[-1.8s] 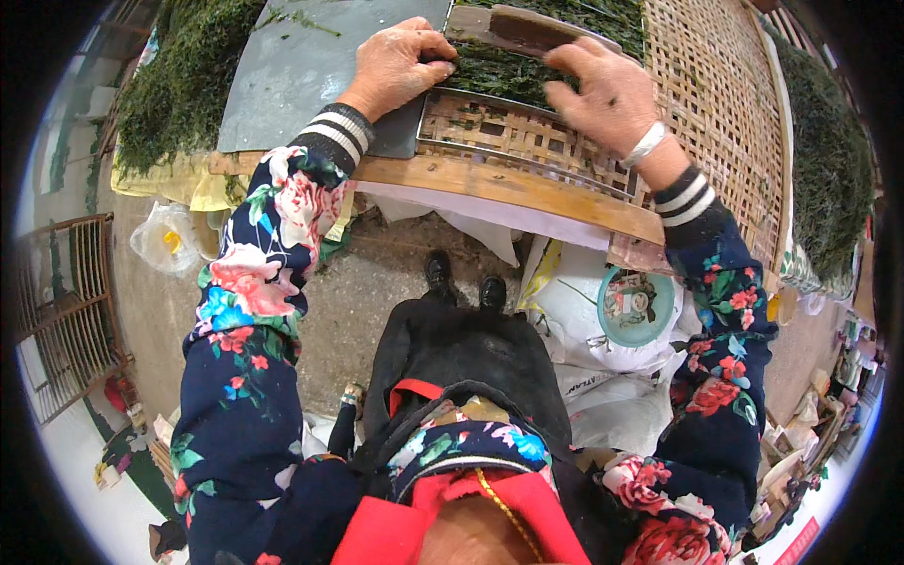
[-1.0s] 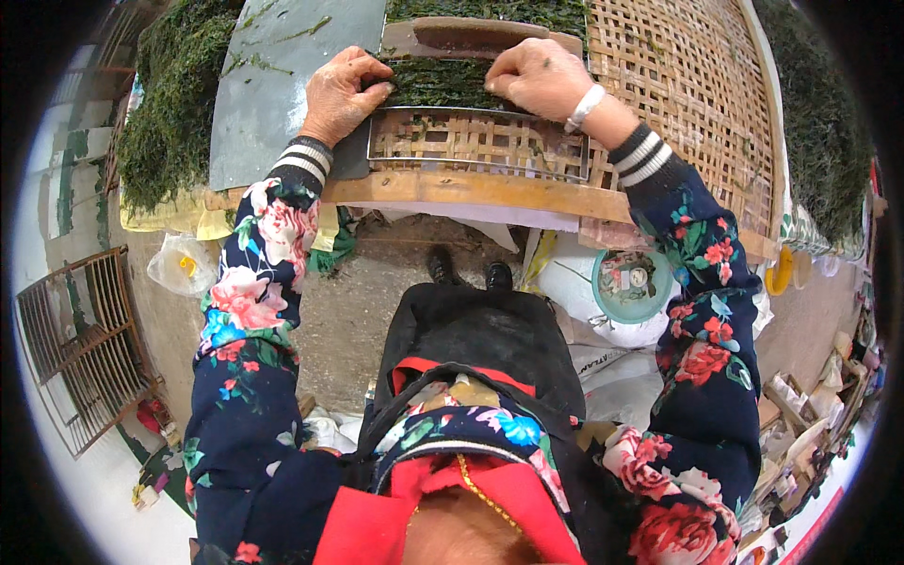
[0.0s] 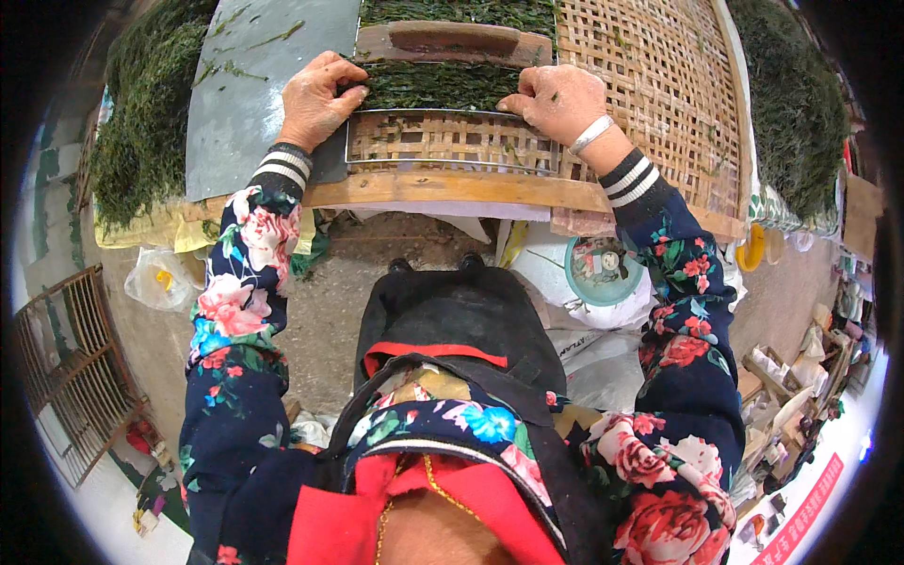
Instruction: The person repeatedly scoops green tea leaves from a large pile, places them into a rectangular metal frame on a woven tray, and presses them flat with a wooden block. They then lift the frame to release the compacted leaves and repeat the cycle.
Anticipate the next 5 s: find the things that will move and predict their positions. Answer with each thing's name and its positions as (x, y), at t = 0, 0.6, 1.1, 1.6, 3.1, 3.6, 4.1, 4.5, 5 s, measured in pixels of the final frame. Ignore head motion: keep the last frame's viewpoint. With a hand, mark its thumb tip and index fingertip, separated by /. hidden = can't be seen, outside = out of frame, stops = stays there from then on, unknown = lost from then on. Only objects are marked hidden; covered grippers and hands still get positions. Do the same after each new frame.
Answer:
wooden press block with handle: (453, 45) (453, 45) (453, 45) (453, 45) (426, 87) (442, 81) (472, 84) (451, 83) (410, 89)
left hand: (359, 89)/(357, 77) (363, 90)/(359, 80) (365, 91)/(363, 80) (371, 88)/(368, 79) (382, 75)/(375, 65) (388, 85)/(391, 48) (205, 105)/(189, 84) (181, 166)/(137, 156) (153, 167)/(120, 144)
right hand: (507, 103)/(534, 101) (432, 99)/(430, 93) (518, 149)/(540, 90) (430, 149)/(421, 84) (479, 94)/(484, 77) (485, 92)/(500, 79) (506, 94)/(527, 83) (468, 90)/(511, 66) (260, 178)/(257, 117)

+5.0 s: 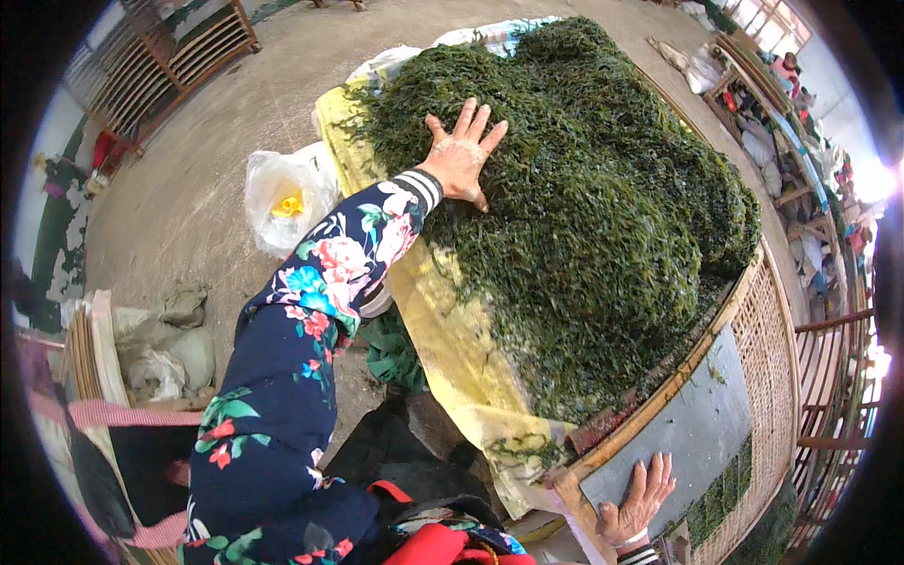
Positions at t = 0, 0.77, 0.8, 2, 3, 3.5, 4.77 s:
tangled clump of green leaves: hidden (502, 153) (504, 153) outside (533, 19) (516, 37) hidden
left hand: (480, 207)/(503, 124) (494, 136)/(513, 117) (496, 132)/(507, 117) outside outside outside (444, 175)/(433, 121)
right hand: (602, 504)/(643, 462) (602, 508)/(635, 472) (603, 508)/(635, 472) (606, 497)/(635, 462) (486, 118)/(509, 58) (519, 195)/(554, 145) (555, 37)/(564, 51)

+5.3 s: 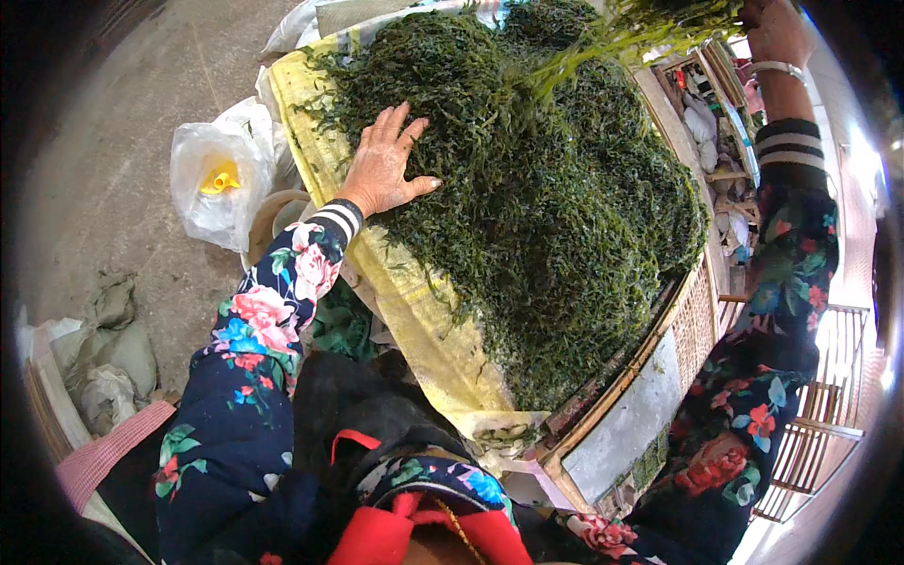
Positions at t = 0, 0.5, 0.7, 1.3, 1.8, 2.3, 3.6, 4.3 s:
long bundle of green leaves: (664, 23) (692, 35) (774, 26) (671, 113) (634, 71) (584, 146) (554, 179) (543, 197)
left hand: (433, 180)/(423, 118) (432, 182)/(424, 120) (432, 181)/(424, 121) (431, 180)/(423, 120) (431, 179)/(424, 120) (495, 192)/(517, 139) (551, 125)/(563, 122) (516, 230)/(507, 225)
right hand: outside (750, 20)/(755, 27) unknown

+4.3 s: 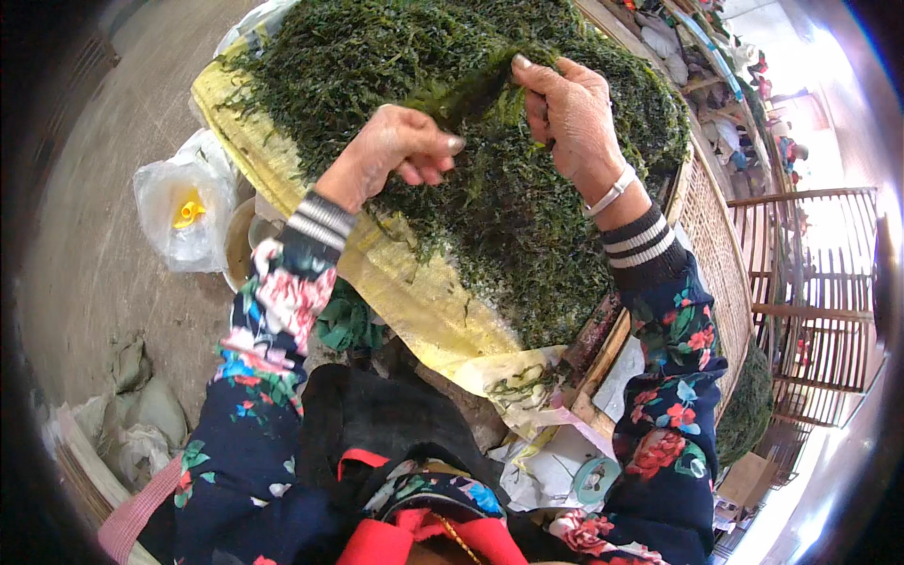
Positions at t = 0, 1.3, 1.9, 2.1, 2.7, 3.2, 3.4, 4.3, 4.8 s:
long bundle of green leaves: (470, 93) (536, 72) (540, 95) (548, 101) (651, 321) (626, 387) (629, 394) (632, 407) (630, 405)
left hand: (457, 142)/(450, 143) (546, 102)/(547, 70) (470, 137)/(457, 64) (553, 151)/(551, 85) (619, 317)/(644, 309) (626, 388)/(646, 387) (630, 412)/(654, 405) (629, 425)/(650, 418) (628, 417)/(649, 411)
right hand: (516, 60)/(528, 80) (557, 50)/(569, 80) (602, 50)/(611, 73) (575, 94)/(587, 124) (685, 376)/(680, 387) (659, 428)/(658, 434) (655, 429)/(654, 432) (680, 431)/(681, 435) (679, 436)/(681, 440)

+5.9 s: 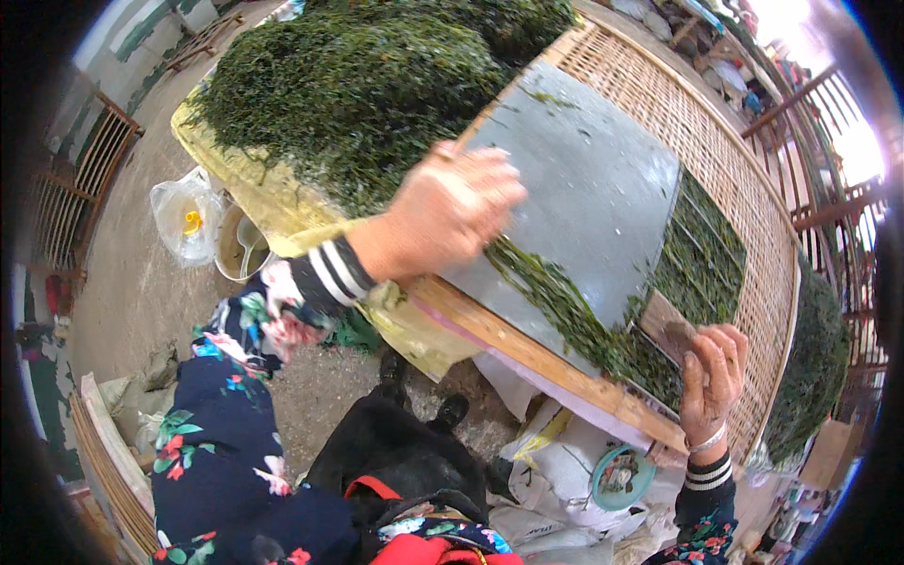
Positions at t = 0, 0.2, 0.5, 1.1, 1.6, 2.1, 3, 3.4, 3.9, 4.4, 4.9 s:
tangled clump of green leaves: hidden hidden hidden (385, 45) (395, 48) (401, 35) (410, 30) (425, 20) (435, 48) hidden hidden
left hand: (492, 226)/(509, 196) (356, 170)/(358, 135) (321, 178)/(312, 146) (321, 176)/(311, 151) (322, 175)/(312, 152) (322, 175)/(311, 153) (321, 173)/(312, 153) (318, 174)/(310, 152) (320, 173)/(309, 151) (323, 156)/(313, 137) (278, 256)/(275, 228)
right hand: (690, 355)/(696, 339) (617, 216)/(619, 186) (409, 139)/(373, 99) (428, 59)/(403, 34) (378, 92)/(356, 65) (405, 103)/(379, 73) (423, 11)/outside outside (456, 63)/(479, 26) (351, 94)/(337, 74) (213, 237)/(223, 234)

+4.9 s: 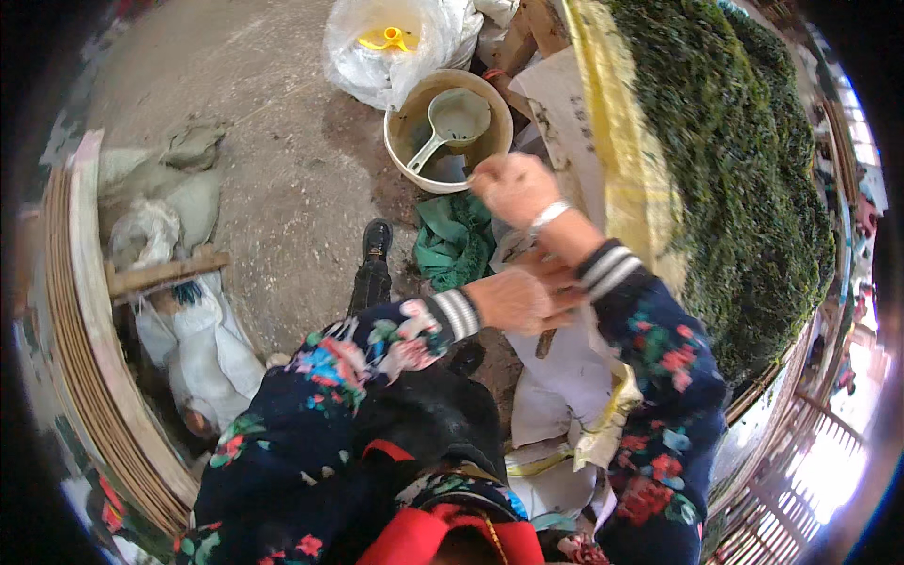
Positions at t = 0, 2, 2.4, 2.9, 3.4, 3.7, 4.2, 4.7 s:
pale plastic water ladle: (455, 120) (841, 262) (830, 228) (439, 120) (409, 127) stops
yellow plastic scoop: (388, 38) (388, 38) (388, 38) (388, 38) (388, 38) (412, 52) (394, 42) (357, 60)
translucent white plastic bag: (387, 49) (387, 49) (387, 49) (387, 49) (379, 28) (372, 11) (371, 18) (386, 0)
left hand: (563, 318)/(584, 287) (336, 221)/(343, 206) (333, 194)/(335, 180) (344, 46)/(333, 25) (341, 21)/(338, 13) (341, 13)/outside (331, 22)/(335, 10) (326, 5)/(324, 4)
right hand: (476, 181)/(480, 179) (784, 351)/(783, 357) (768, 328)/(770, 328) (408, 196)/(412, 206) (387, 44)/(392, 56) (393, 47)/(398, 48) (399, 59)/(399, 66) (362, 109)/(375, 112)

